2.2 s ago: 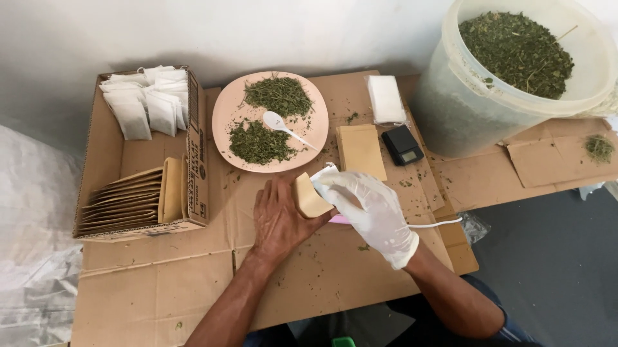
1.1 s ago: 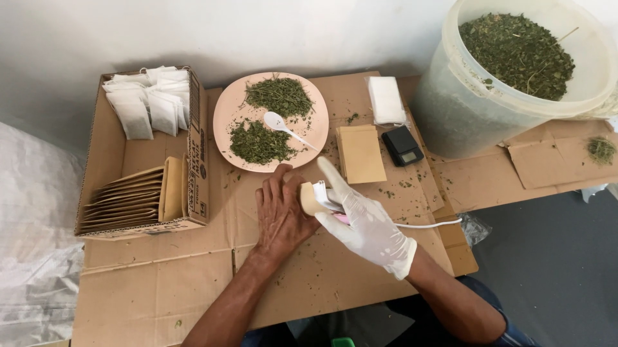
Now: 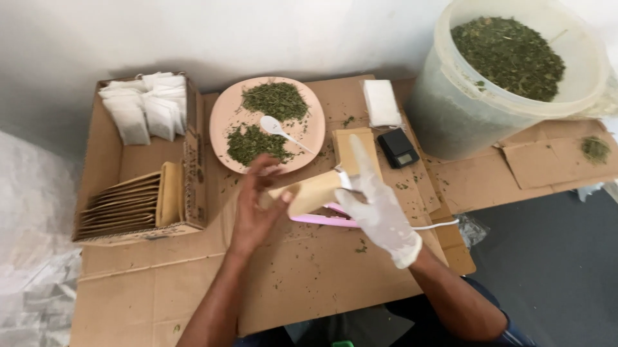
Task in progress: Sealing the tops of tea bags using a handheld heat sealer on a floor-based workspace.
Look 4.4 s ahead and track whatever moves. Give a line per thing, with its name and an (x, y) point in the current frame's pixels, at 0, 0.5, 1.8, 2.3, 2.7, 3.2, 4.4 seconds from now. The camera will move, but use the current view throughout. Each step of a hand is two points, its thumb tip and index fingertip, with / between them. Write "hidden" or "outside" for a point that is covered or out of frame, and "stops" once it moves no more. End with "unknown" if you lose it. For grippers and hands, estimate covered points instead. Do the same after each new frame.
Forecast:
brown paper pouch: (309, 193) (306, 202) (300, 192) (291, 194) (296, 195) (295, 190) (300, 228)
left hand: (296, 192)/(270, 154) (298, 205)/(305, 196) (283, 208)/(288, 195) (271, 198)/(285, 192) (286, 198)/(295, 188) (280, 198)/(292, 192) (299, 213)/(298, 221)
right hand: (325, 195)/(337, 149) (328, 212)/(327, 149) (354, 187)/(364, 136) (340, 197)/(332, 178) (328, 211)/(322, 188) (326, 206)/(331, 186) (310, 213)/(318, 214)

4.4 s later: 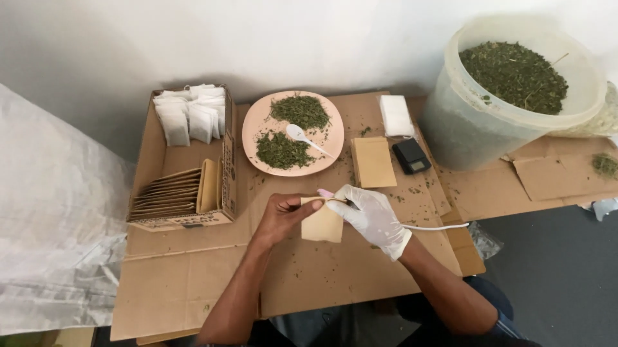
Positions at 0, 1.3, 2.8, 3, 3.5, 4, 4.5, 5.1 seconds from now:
brown paper pouch: (322, 220) (322, 244) (298, 213) (311, 216) (317, 220) (320, 218) (321, 215) (325, 207)
pink heat sealer: (327, 195) (327, 195) (376, 183) (356, 200) (342, 208) (341, 207) (345, 204) (353, 199)
left hand: (321, 206)/(319, 212) (304, 206)/(311, 202) (295, 227)/(294, 219) (306, 232)/(306, 222) (313, 235)/(314, 226) (314, 234)/(316, 226) (314, 235)/(313, 209) (313, 230)/(307, 196)
right hand: (330, 207)/(337, 208) (323, 212)/(329, 211) (378, 206)/(383, 171) (352, 223)/(355, 182) (346, 224)/(347, 200) (345, 220)/(346, 200) (348, 214)/(350, 195) (354, 212)/(355, 193)

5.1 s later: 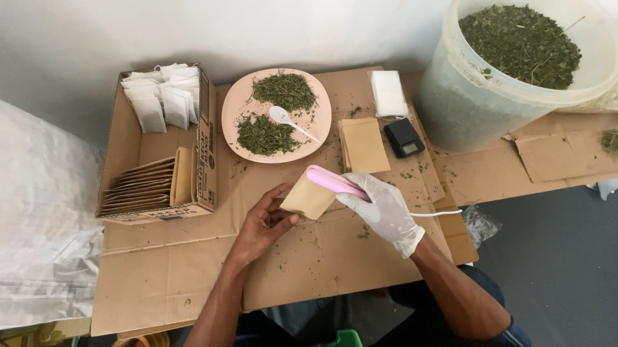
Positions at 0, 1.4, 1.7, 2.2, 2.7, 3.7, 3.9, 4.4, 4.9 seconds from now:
left hand: (297, 219)/(291, 183) (287, 210)/(290, 193) (287, 210)/(291, 193) (290, 211)/(294, 195) (289, 209)/(295, 196) (291, 213)/(293, 198) (290, 211)/(294, 199) stops
right hand: (339, 200)/(342, 180) (340, 197)/(344, 178) (340, 196)/(345, 178) (340, 197)/(343, 179) (339, 197)/(343, 180) (342, 197)/(344, 184) (343, 198)/(341, 190) (347, 199)/(344, 198) (346, 203)/(344, 210)

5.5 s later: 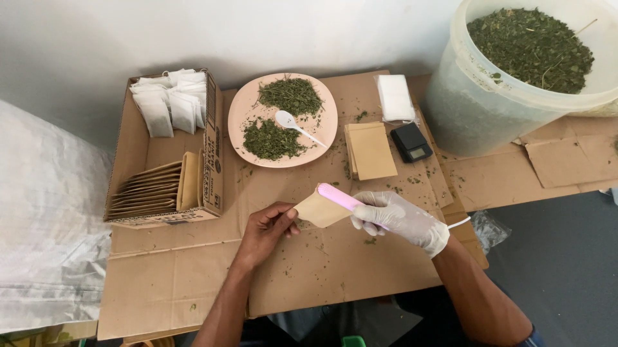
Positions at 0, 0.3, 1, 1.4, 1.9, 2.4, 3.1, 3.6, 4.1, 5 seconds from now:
brown paper pouch: (323, 207) (322, 205) (320, 203) (317, 204) (311, 211) (306, 212) (160, 164) (183, 169) (184, 177) (181, 178)
pink heat sealer: (346, 200) (347, 193) (344, 187) (338, 191) (328, 200) (328, 201) (347, 179) (349, 179) (352, 179) (346, 206)
left hand: (292, 214)/(301, 210) (291, 214)/(300, 210) (292, 216)/(301, 210) (290, 215)/(297, 203) (293, 210)/(298, 197) (290, 205)/(295, 199) (139, 148)/(136, 149) (171, 154)/(161, 170) (179, 158)/(178, 144) (271, 218)/(276, 210)
right hand: (352, 209)/(348, 216) (352, 204)/(347, 196) (348, 197)/(348, 178) (344, 203)/(344, 183) (334, 212)/(333, 191) (332, 219)/(329, 187) (354, 202)/(348, 163) (356, 204)/(351, 164) (346, 199)/(354, 165) (345, 221)/(349, 188)

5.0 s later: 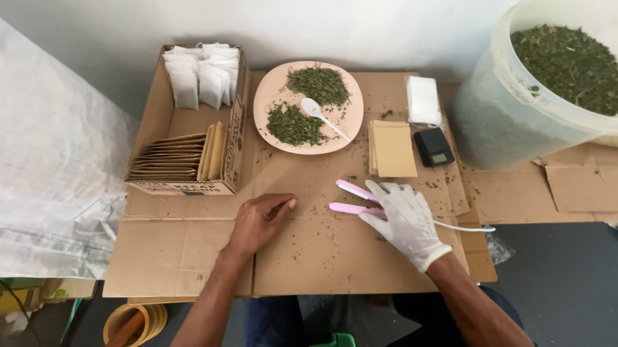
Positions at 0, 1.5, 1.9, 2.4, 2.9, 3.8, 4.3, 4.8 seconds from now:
white tea bag: (210, 89) (216, 95) (216, 91) (214, 88) (191, 72) (327, 179) (364, 172) (355, 177)
left hand: (290, 204)/(296, 197) (210, 97)/(198, 90) (220, 105)/(202, 85) (225, 97)/(196, 81) (200, 80)/(175, 68) (351, 172)/(352, 168) (335, 191)/(326, 210) (359, 214)/(347, 191)
right hand: (361, 217)/(368, 185) (321, 239)/(322, 238) (321, 240)/(321, 238) (322, 242)/(323, 239) (324, 240)/(324, 238) (332, 214)/(344, 186) (373, 182)/(366, 183) (364, 189)/(366, 166)

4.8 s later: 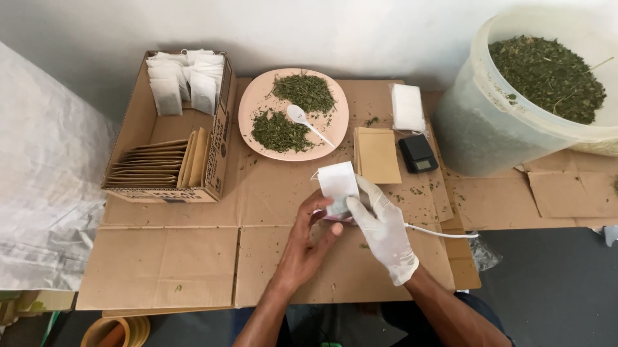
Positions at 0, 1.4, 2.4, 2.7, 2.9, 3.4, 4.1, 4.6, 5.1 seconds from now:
white tea bag: (339, 188) (342, 204) (345, 206) (345, 207) (347, 208) (347, 204) (348, 210) (346, 213) (311, 189)
left hand: (341, 226)/(331, 202) (342, 191)/(340, 179) (338, 183)/(344, 177) (338, 181)/(346, 179) (339, 182)/(348, 180) (319, 176)/(329, 175) (322, 241)/(316, 214) (348, 230)/(331, 184) (307, 197)/(302, 161)
right hand: (348, 200)/(350, 177) (354, 201)/(355, 191) (355, 199)/(355, 200) (354, 199)/(355, 201) (353, 200)/(354, 202) (360, 197)/(360, 195) (361, 208)/(359, 198) (357, 204)/(359, 196) (355, 223)/(366, 189)

